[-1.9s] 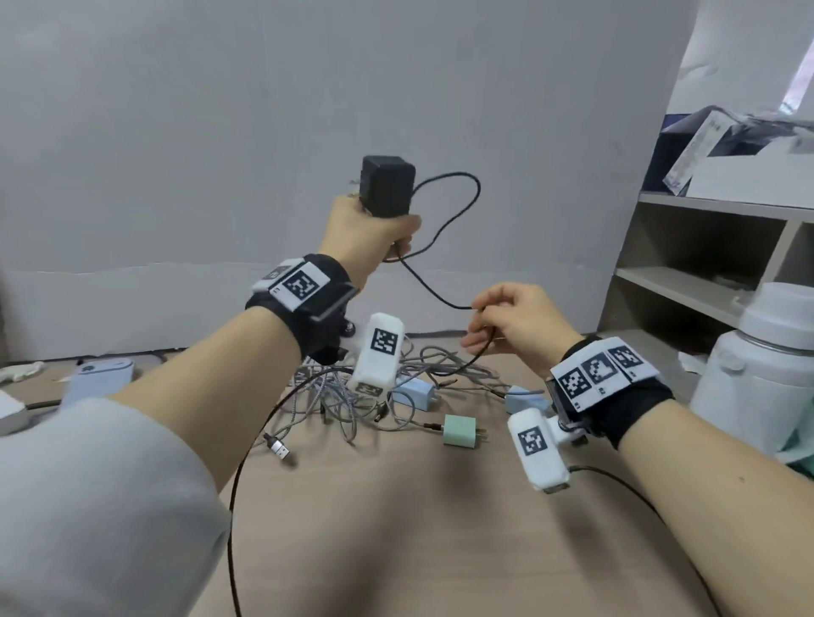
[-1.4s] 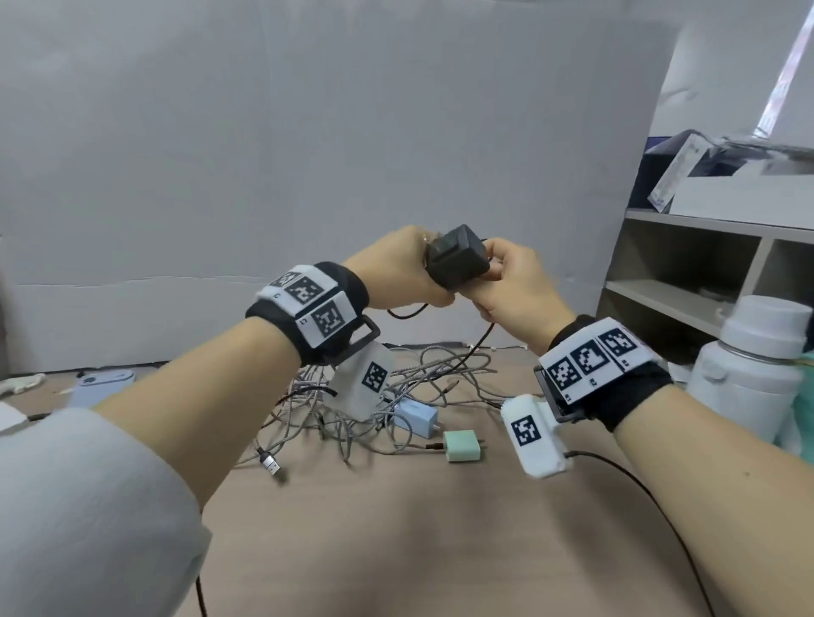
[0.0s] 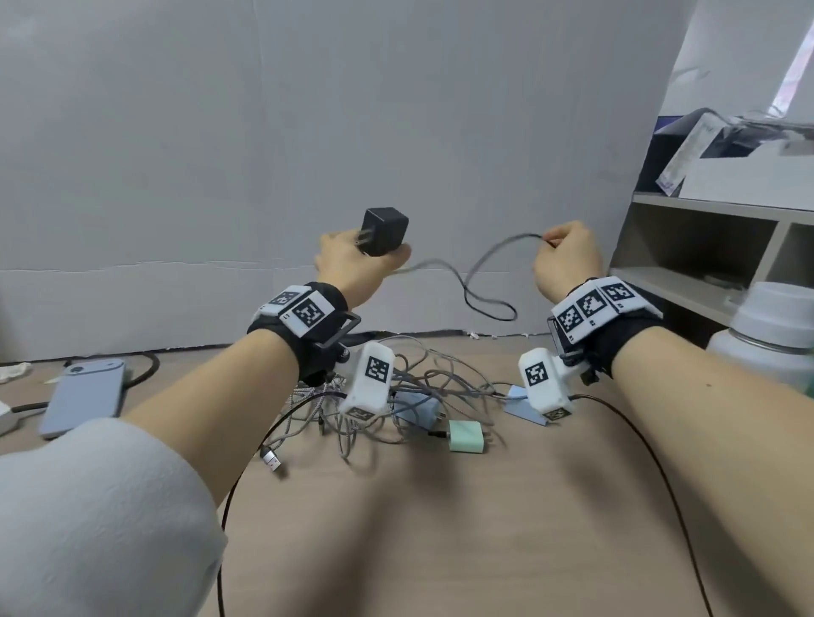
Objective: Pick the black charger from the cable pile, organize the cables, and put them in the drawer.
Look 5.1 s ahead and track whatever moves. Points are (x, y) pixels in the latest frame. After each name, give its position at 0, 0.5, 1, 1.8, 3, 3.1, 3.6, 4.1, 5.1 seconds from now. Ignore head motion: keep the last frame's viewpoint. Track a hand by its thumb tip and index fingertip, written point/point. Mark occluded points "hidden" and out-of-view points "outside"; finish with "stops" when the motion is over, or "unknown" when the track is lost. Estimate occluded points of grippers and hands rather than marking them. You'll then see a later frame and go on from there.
black charger with cord: (383, 232) (393, 241) (375, 275) (383, 288) (397, 315) (395, 312) (397, 319) (406, 319) (393, 301)
left hand: (419, 247)/(404, 254) (416, 253)/(413, 246) (382, 249)/(384, 264) (391, 290)/(387, 284) (419, 333)/(409, 310) (415, 329)/(407, 307) (401, 320)/(397, 310) (405, 311)/(404, 306) (397, 302)/(387, 284)
right hand: (542, 259)/(538, 244) (424, 281)/(421, 259) (374, 307)/(382, 267) (409, 293)/(413, 281) (405, 319)/(418, 336) (403, 319)/(412, 337) (427, 288)/(426, 296) (431, 289)/(425, 295) (388, 353)/(371, 349)

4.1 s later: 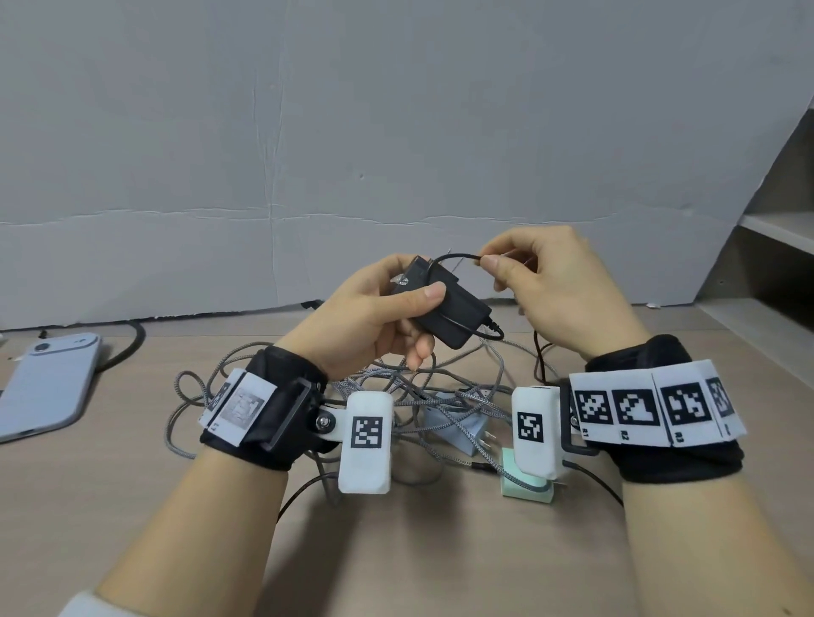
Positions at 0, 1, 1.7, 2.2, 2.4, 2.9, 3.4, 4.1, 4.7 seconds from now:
black charger with cord: (444, 303) (424, 274) (445, 308) (446, 244) (444, 270) (438, 324) (436, 293) (414, 264) (441, 312)
left hand: (442, 294)/(442, 281) (430, 275)/(415, 246) (425, 289)/(444, 280) (423, 244)/(432, 254) (441, 263)/(414, 251) (438, 300)/(444, 275) (421, 268)/(447, 271) (413, 266)/(397, 242) (423, 286)/(442, 260)
right hand: (484, 254)/(475, 263) (415, 356)/(390, 347) (477, 267)/(464, 271) (424, 353)/(435, 333) (426, 379)/(434, 343) (449, 275)/(474, 291) (475, 259)/(467, 282) (420, 324)/(407, 324) (486, 252)/(479, 254)

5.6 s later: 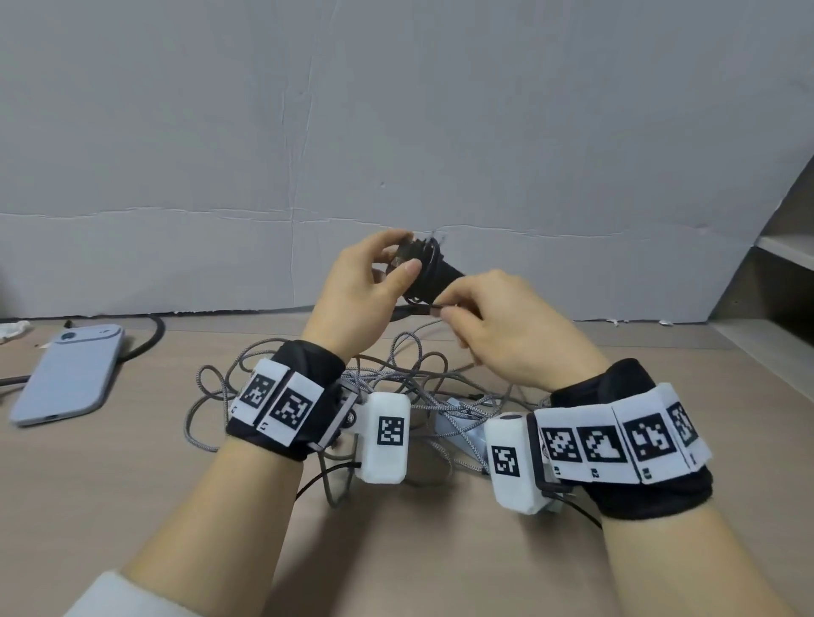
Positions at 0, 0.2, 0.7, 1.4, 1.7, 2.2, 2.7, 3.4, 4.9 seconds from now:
black charger with cord: (426, 272) (437, 290) (444, 281) (435, 302) (449, 317) (458, 323) (446, 349) (460, 345) (470, 341)
left hand: (414, 260)/(414, 235) (421, 262)/(428, 238) (443, 289)/(442, 259) (425, 284)/(431, 280) (439, 300)/(449, 292) (448, 301)/(452, 297) (448, 322)/(451, 318) (456, 312)/(460, 317) (467, 307)/(462, 314)
right hand: (442, 305)/(430, 316) (450, 286)/(456, 294) (472, 260)/(473, 274) (478, 254)/(476, 268) (478, 241)/(475, 250) (476, 259)/(481, 269) (450, 300)/(470, 302) (458, 293)/(481, 299) (473, 288)/(479, 300)

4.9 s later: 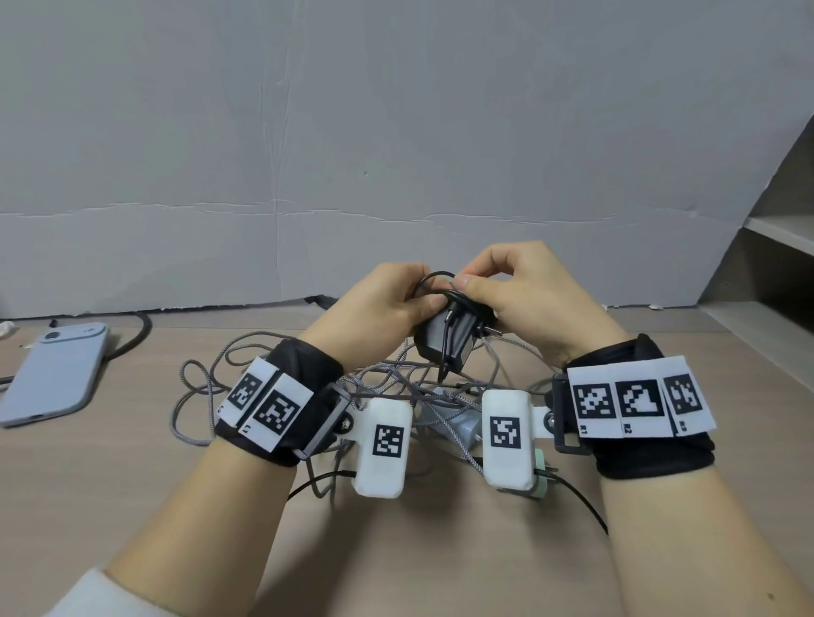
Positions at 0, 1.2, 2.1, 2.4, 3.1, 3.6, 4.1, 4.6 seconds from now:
black charger with cord: (452, 329) (425, 287) (444, 295) (444, 310) (465, 277) (588, 388) hidden hidden
left hand: (447, 296)/(444, 302) (414, 269)/(418, 270) (421, 260)/(435, 275) (419, 284)/(427, 295) (418, 270)/(435, 239) (558, 345)/(574, 327) outside unknown
right hand: (453, 276)/(459, 288) (442, 267)/(440, 263) (491, 226)/(491, 227) (481, 225)/(488, 232) (461, 216)/(465, 246) (528, 380)/(545, 327) outside unknown

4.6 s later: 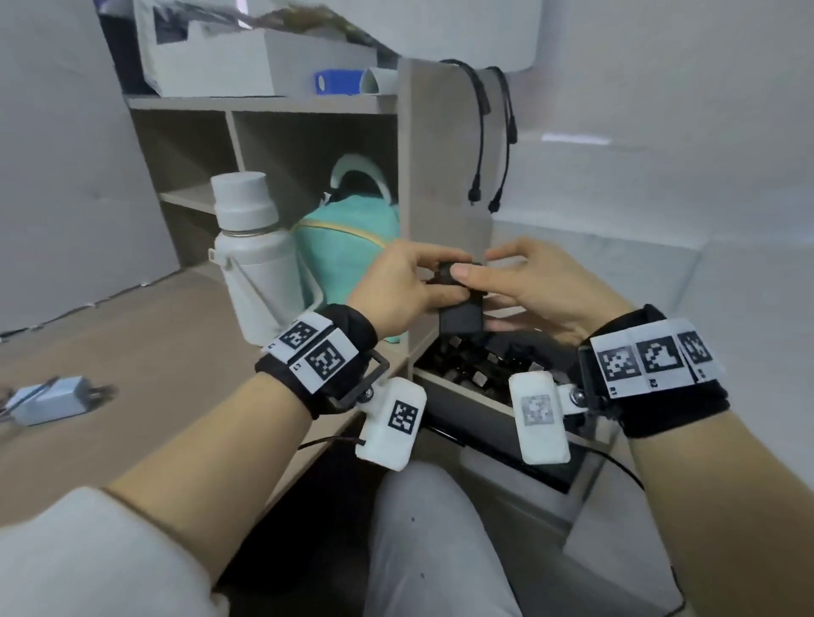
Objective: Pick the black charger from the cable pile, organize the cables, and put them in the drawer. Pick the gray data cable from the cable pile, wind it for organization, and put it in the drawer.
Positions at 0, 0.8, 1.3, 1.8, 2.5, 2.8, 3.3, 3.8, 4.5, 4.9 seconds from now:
black charger with cord: (459, 299) (569, 364) (577, 382) (574, 390) (574, 390) hidden hidden hidden hidden hidden
tangle of gray cables with pastel plugs: (10, 405) (10, 405) (10, 405) (10, 405) (10, 405) (10, 405) (10, 405) outside outside outside
left hand: (465, 292)/(469, 260) (570, 361)/(572, 347) (581, 374)/(581, 364) (570, 383)/(571, 368) (562, 319)/(572, 319) (495, 277)/(507, 281) outside outside outside outside
right hand: (451, 269)/(479, 257) (597, 371)/(596, 373) (598, 367)/(595, 362) (599, 368)/(595, 365) (597, 344)/(610, 350) (518, 301)/(523, 306) (35, 362)/(48, 342) outside outside outside

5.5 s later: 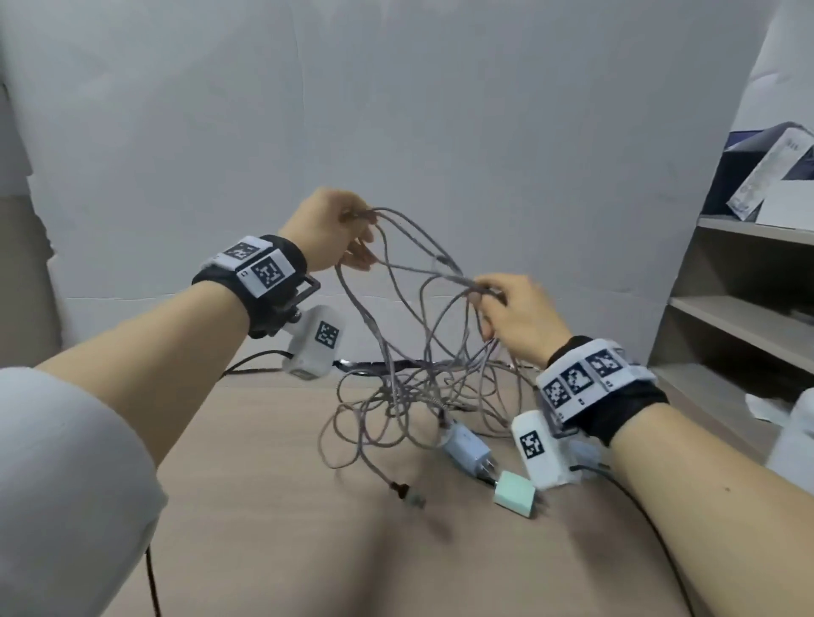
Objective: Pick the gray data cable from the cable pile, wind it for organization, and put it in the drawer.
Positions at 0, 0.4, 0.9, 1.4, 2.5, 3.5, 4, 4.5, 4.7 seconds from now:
tangle of gray cables with pastel plugs: (422, 356) (462, 371) (469, 378) (446, 325) (437, 343) (412, 391) (423, 386) (395, 364) (393, 371)
left hand: (361, 221)/(369, 230) (334, 325)/(323, 323) (420, 478)/(424, 456) (355, 258)/(367, 256) (327, 282)/(327, 282) (370, 314)/(381, 308) (408, 401)/(408, 402) (322, 311)/(324, 312) (331, 340)/(328, 347)
right hand: (478, 291)/(466, 298) (539, 284)/(531, 290) (553, 284)/(538, 292) (585, 286)/(577, 296) (526, 275)/(524, 293) (415, 383)/(416, 354) (444, 403)/(447, 362) (464, 398)/(470, 398) (465, 385)/(473, 382)

